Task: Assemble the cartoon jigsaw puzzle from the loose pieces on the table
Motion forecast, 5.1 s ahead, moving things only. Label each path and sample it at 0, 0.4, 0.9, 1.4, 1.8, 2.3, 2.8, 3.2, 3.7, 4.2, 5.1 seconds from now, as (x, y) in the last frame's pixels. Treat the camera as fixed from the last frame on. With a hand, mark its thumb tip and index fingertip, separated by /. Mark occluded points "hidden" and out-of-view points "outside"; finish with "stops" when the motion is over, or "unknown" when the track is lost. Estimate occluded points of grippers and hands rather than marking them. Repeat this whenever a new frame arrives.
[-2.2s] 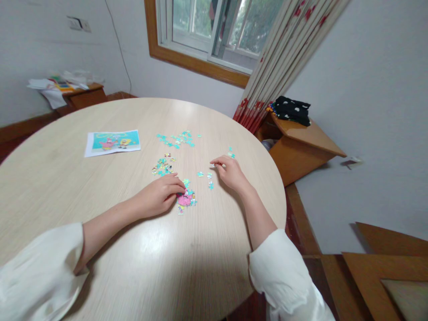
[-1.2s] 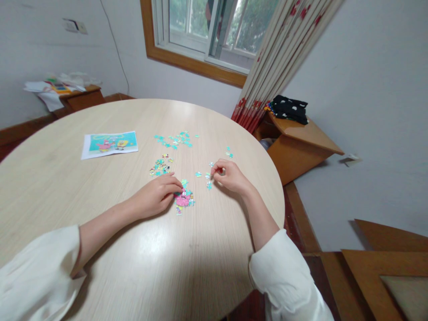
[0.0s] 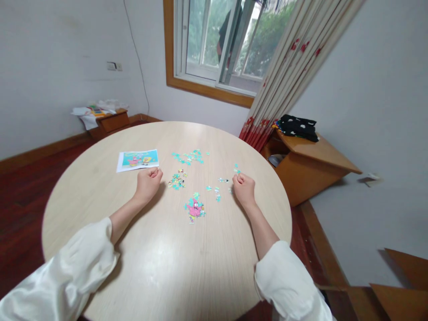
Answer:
left hand: (160, 172)/(149, 181) (153, 171)/(140, 174) (154, 172)/(143, 177) (173, 187)/(181, 185) (170, 186)/(179, 183) (168, 185)/(179, 182) (174, 185)/(176, 184) (176, 184)/(175, 183) (176, 183)/(176, 184) (177, 184)/(177, 184) (178, 177)/(174, 175)
right hand: (236, 177)/(245, 185) (257, 177)/(265, 184) (254, 179)/(261, 185) (253, 179)/(261, 184) (253, 179)/(260, 185) (252, 179)/(259, 185) (252, 179)/(259, 185) (252, 179)/(259, 185) (252, 179)/(259, 185) (252, 179)/(259, 185) (249, 178)/(256, 184)

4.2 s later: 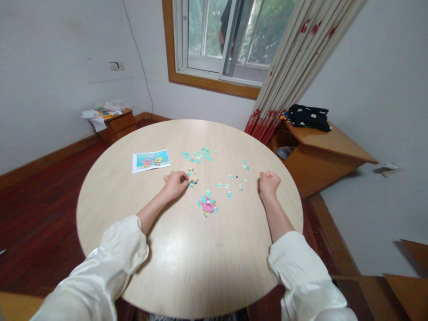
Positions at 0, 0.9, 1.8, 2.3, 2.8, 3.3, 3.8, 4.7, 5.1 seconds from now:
teal patterned jigsaw piece: (187, 179) (187, 174) (207, 192) (210, 194) (209, 195) (209, 195) (213, 195) (205, 192) (188, 176)
left hand: (189, 182)/(188, 182) (190, 176)/(186, 174) (202, 195)/(204, 198) (199, 201)/(208, 204) (199, 202)/(209, 205) (201, 202)/(211, 205) (200, 203)/(210, 206) (205, 195)/(205, 195) (186, 178)/(187, 178)
right hand: (261, 174)/(268, 180) (259, 174)/(265, 180) (212, 190)/(210, 189) (212, 193)/(211, 195) (211, 195)/(208, 196) (211, 194)/(208, 196) (215, 195)/(212, 196) (206, 192)/(204, 193) (215, 185)/(212, 185)

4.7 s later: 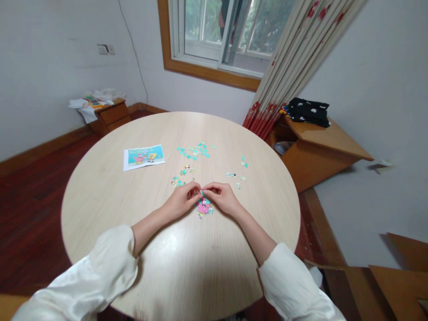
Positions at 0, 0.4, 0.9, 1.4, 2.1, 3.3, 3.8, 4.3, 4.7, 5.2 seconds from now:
teal patterned jigsaw piece: (201, 191) (183, 174) (168, 172) (169, 174) (170, 175) stops
white and teal jigsaw piece: (238, 185) (238, 185) (238, 185) (238, 185) (238, 185) (238, 185) (238, 185) (237, 185) (240, 173) (237, 171)
left hand: (202, 195)/(201, 194) (181, 176)/(183, 176) (167, 172)/(168, 173) stops
right hand: (202, 192)/(200, 192) (212, 184)/(209, 184) (235, 173)/(232, 173) (254, 177)/(247, 175) (251, 177)/(244, 178) (251, 178)/(244, 178) (247, 176)/(243, 176) (238, 189)/(237, 184) (240, 172)/(242, 169) (237, 170)/(239, 169)

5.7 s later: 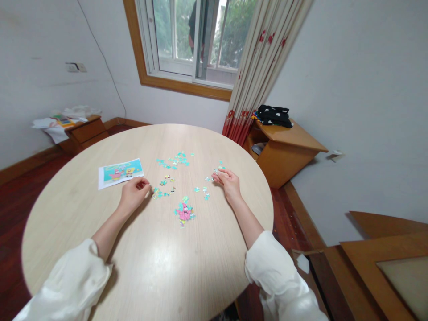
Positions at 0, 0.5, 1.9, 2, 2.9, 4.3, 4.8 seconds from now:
white and teal jigsaw piece: (215, 172) (191, 163) (176, 144) (176, 144) (180, 150) (191, 198) (189, 202)
left hand: (149, 186)/(149, 186) (189, 167)/(190, 163) (175, 151)/(177, 134) (175, 151)/(177, 134) (171, 154)/(171, 153) (178, 175)/(176, 181) (177, 178)/(178, 183)
right hand: (216, 172)/(219, 171) (192, 164)/(194, 163) (177, 148)/(179, 136) (177, 148)/(178, 135) (183, 147)/(180, 144) (193, 194)/(188, 198) (191, 199)/(189, 202)

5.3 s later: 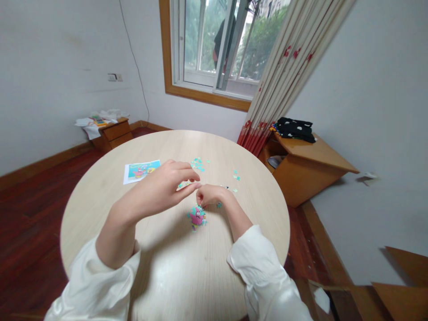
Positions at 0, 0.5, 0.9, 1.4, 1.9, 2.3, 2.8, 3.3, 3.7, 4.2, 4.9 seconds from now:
white and teal jigsaw piece: (200, 208) (200, 208) (198, 198) (203, 207) (202, 208) (211, 195) (228, 196) stops
left hand: (200, 183)/(199, 189) (201, 184)/(200, 190) (200, 184)/(199, 190) (198, 186)/(198, 193) (194, 214)/(198, 218) (194, 214)/(199, 216) (192, 209)/(197, 209) stops
right hand: (205, 206)/(201, 207) (204, 206)/(200, 208) (200, 197)/(194, 196) (202, 206)/(206, 206) (204, 209)/(203, 210) (213, 194)/(211, 195) (231, 194)/(227, 195) (229, 195)/(226, 196) (239, 188)/(235, 185) (247, 185)/(241, 181) (234, 191)/(235, 188)

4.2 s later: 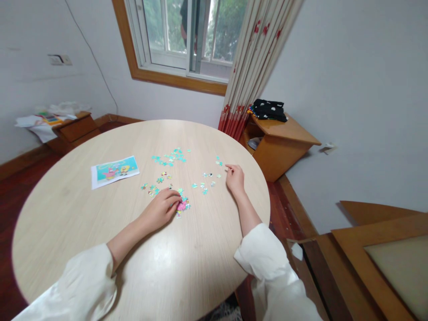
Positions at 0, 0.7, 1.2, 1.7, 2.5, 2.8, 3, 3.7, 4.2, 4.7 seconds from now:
left hand: (178, 202)/(183, 203) (177, 201)/(183, 203) (177, 201)/(182, 203) (178, 203)/(183, 204) (178, 213)/(186, 206) (180, 215)/(187, 205) (179, 215)/(187, 206) (181, 216)/(187, 206) (182, 217)/(186, 206) (146, 186)/(150, 182)
right hand: (229, 169)/(223, 166) (217, 177)/(218, 174) stops

